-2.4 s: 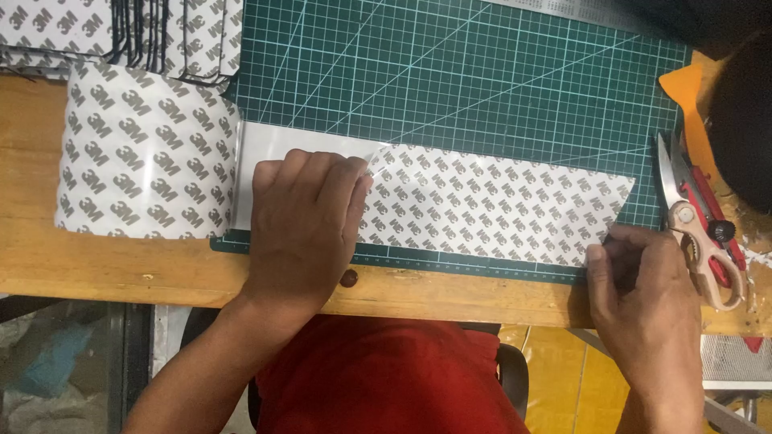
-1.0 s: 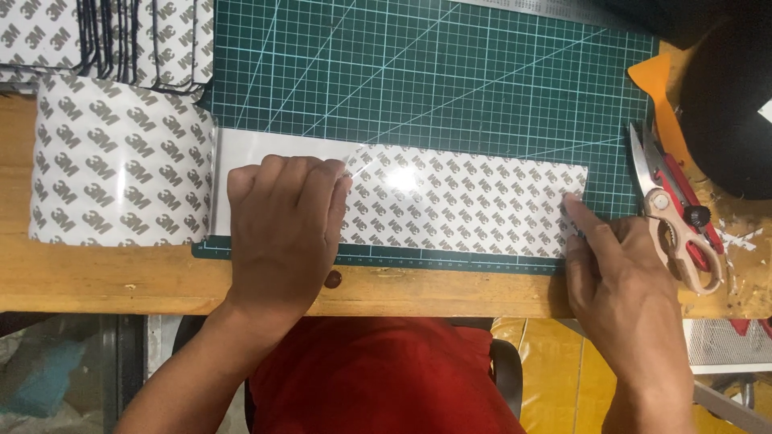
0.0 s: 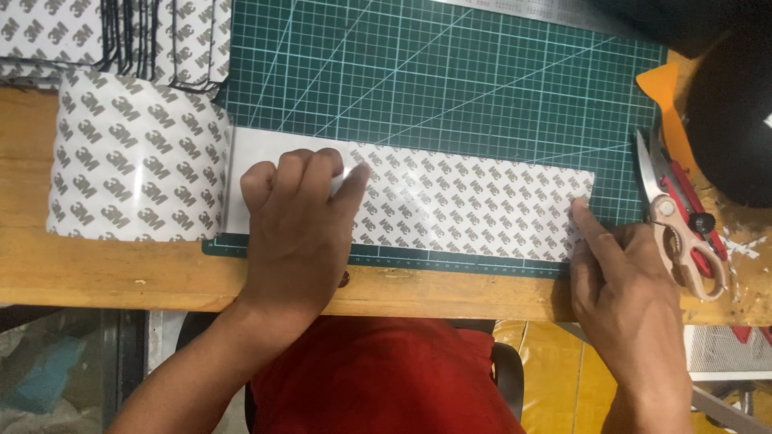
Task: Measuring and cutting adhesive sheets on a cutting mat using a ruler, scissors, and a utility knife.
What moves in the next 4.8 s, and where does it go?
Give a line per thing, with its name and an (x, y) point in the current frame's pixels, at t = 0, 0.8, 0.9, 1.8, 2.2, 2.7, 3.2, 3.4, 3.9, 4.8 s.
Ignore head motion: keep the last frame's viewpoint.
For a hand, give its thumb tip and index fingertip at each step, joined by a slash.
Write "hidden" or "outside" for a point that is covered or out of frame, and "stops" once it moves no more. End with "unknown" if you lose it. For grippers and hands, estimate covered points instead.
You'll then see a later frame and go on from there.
left hand: (330, 189)/(362, 173) (483, 287)/(446, 181) (481, 285)/(445, 182) (476, 277)/(440, 180) (479, 285)/(422, 172) (479, 283)/(422, 171) (475, 274)/(427, 176) (476, 276)/(434, 173) (473, 277)/(439, 177) (478, 282)/(459, 178)
right hand: (579, 251)/(576, 204) (531, 249)/(541, 194) (535, 242)/(542, 189) (548, 232)/(555, 187) (556, 232)/(564, 190) (602, 230)/(635, 204) (605, 283)/(636, 250) (596, 291)/(621, 257) (604, 293)/(618, 258) (594, 289)/(594, 254)

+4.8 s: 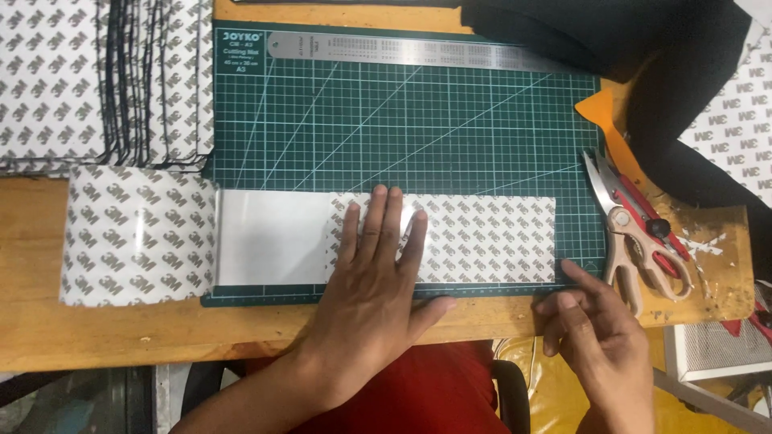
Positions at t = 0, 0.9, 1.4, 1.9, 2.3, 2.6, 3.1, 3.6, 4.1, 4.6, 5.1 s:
rectangular 3M-printed adhesive sheet: (440, 240) (455, 249) (452, 255) (432, 248) (436, 238) (435, 236) (430, 237) (455, 250) (439, 240) stops
left hand: (454, 304)/(424, 212) (453, 283)/(438, 183) (422, 265)/(458, 216) (492, 313)/(495, 293) (451, 269)/(429, 298) (448, 266)/(420, 296) (444, 256)/(475, 288) (410, 319)/(393, 251) (416, 359)/(393, 272) (382, 357)/(360, 280) (372, 374)/(374, 341)
right hand: (565, 298)/(564, 265) (556, 291)/(606, 240) (539, 303)/(567, 260) (466, 313)/(489, 270) (454, 323)/(464, 273) (449, 325)/(457, 271) (468, 304)/(484, 275) (535, 272)/(567, 242) (522, 265)/(525, 245) (530, 252)/(530, 244) (549, 259)/(543, 249)

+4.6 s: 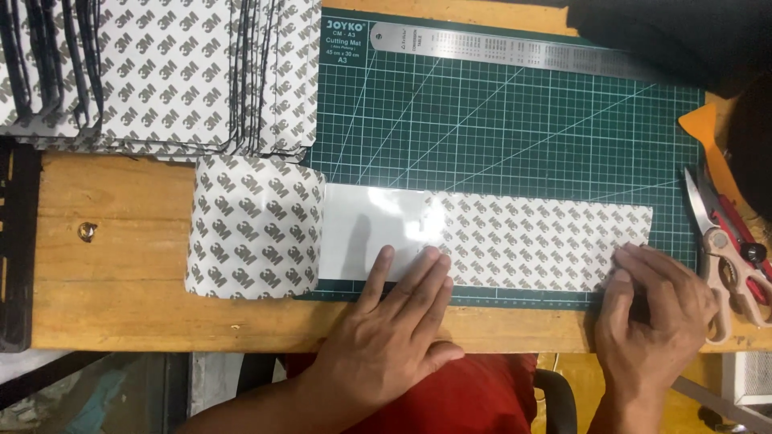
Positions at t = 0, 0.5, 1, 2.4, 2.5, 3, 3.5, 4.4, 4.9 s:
scissors with beige handles: (719, 247) (719, 247) (719, 247) (720, 246) (716, 248) (716, 246) (716, 246) (736, 249) outside
left hand: (467, 357)/(450, 278) (465, 374)/(467, 341) (467, 368)/(467, 337) (475, 368)/(471, 340) (474, 369)/(473, 341) (473, 366)/(470, 337) (475, 365)/(470, 334) (473, 368)/(467, 339) (453, 398)/(469, 344)
right hand: (620, 262)/(619, 253) (647, 271)/(640, 260) (650, 274)/(645, 264) (714, 285)/(767, 266) (714, 288)/(756, 267) (697, 291)/(744, 260) (698, 286)/(749, 253) (735, 284)/outside outside/(751, 280)

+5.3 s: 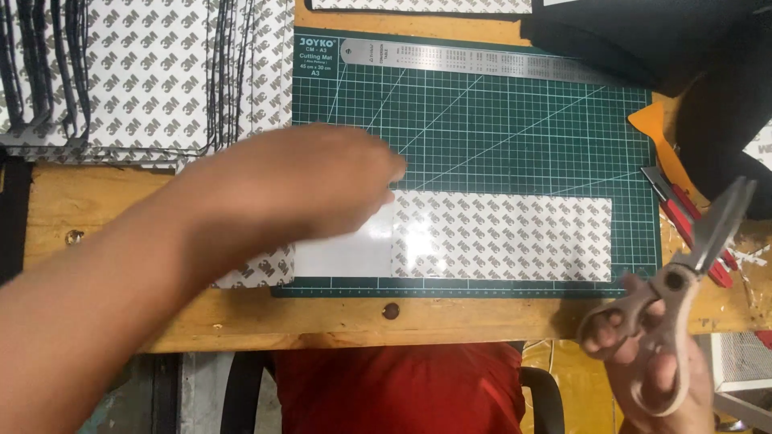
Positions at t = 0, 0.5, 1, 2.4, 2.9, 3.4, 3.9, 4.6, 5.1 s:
scissors with beige handles: (673, 285) (602, 318) (693, 293) (521, 341) (438, 363) (400, 339) (389, 319) (380, 311) (384, 310)
left hand: (386, 191)/(386, 181) (358, 166)/(366, 195) (358, 171)/(362, 203) (421, 189)/(399, 184) (391, 168)/(386, 196) (401, 171)/(385, 192) (411, 182)/(383, 174) (408, 179)/(381, 185) (408, 179)/(383, 185)
right hand: (664, 368)/(626, 283) (597, 368)/(565, 317) (663, 341)/(647, 292) (522, 356)/(478, 337) (458, 367)/(412, 372) (400, 392)/(372, 341) (388, 367)/(367, 313) (377, 358)/(357, 309) (382, 358)/(359, 330)

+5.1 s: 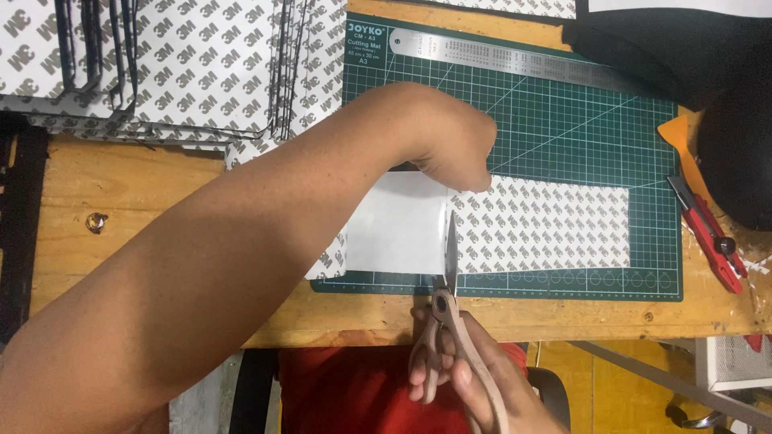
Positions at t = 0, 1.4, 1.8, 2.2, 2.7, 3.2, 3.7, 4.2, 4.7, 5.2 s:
scissors with beige handles: (444, 307) (445, 304) (444, 304) (444, 304) (446, 305) (446, 304) (447, 304) (449, 303) (450, 305) (454, 294)
left hand: (468, 174)/(445, 179) (467, 172)/(446, 181) (465, 171)/(446, 183) (464, 171)/(446, 185) (461, 168)/(444, 184) (453, 164)/(444, 182) (455, 162)/(445, 182) (456, 162)/(448, 180) (448, 159)/(449, 181) (460, 162)/(450, 181)
right hand: (454, 356)/(409, 327) (451, 346)/(412, 317) (450, 347)/(413, 317) (448, 350)/(411, 324) (447, 349)/(413, 336) (448, 350)/(413, 330) (446, 349)/(417, 335) (452, 354)/(418, 330) (451, 354)/(427, 372) (457, 347)/(428, 333)

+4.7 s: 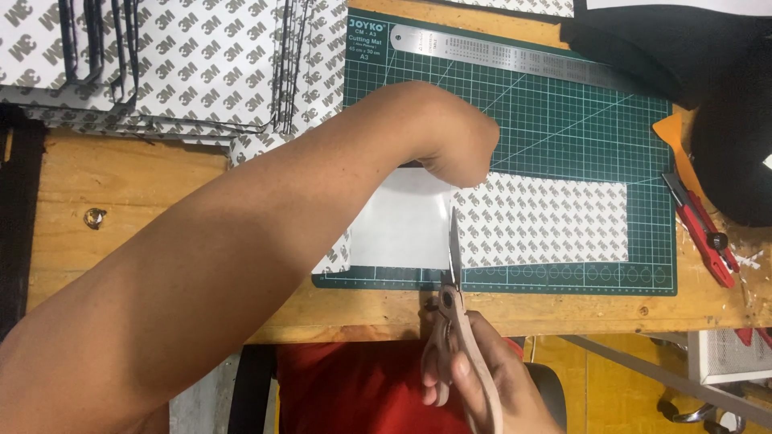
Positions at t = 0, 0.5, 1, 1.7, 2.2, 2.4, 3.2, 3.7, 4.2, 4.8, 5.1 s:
rectangular 3M-printed adhesive sheet: (543, 219) (543, 218) (541, 220) (540, 217) (540, 217) (540, 216) (541, 215) (541, 214) (553, 209) (554, 201) (550, 189)
scissors with beige handles: (451, 303) (455, 291) (458, 268) (456, 260) (457, 260) (457, 260) (458, 259) (459, 260) (466, 253) (467, 296) (614, 262)
left hand: (449, 157)/(449, 179) (461, 160)/(451, 180) (460, 162)/(451, 182) (461, 161)/(452, 184) (462, 162)/(452, 184) (462, 164)/(451, 179) (459, 162)/(450, 181) (462, 163)/(453, 183) (477, 161)/(466, 193) (468, 153)/(456, 184) (476, 147)/(446, 170)
right hand: (453, 351)/(428, 369) (460, 344)/(430, 330) (450, 312)/(430, 314) (448, 295)/(428, 306) (447, 297)/(427, 306) (447, 299)/(424, 298) (449, 298)/(427, 304) (449, 300)/(429, 300) (459, 299)/(448, 300) (468, 370)/(444, 320) (593, 324)/(621, 259)

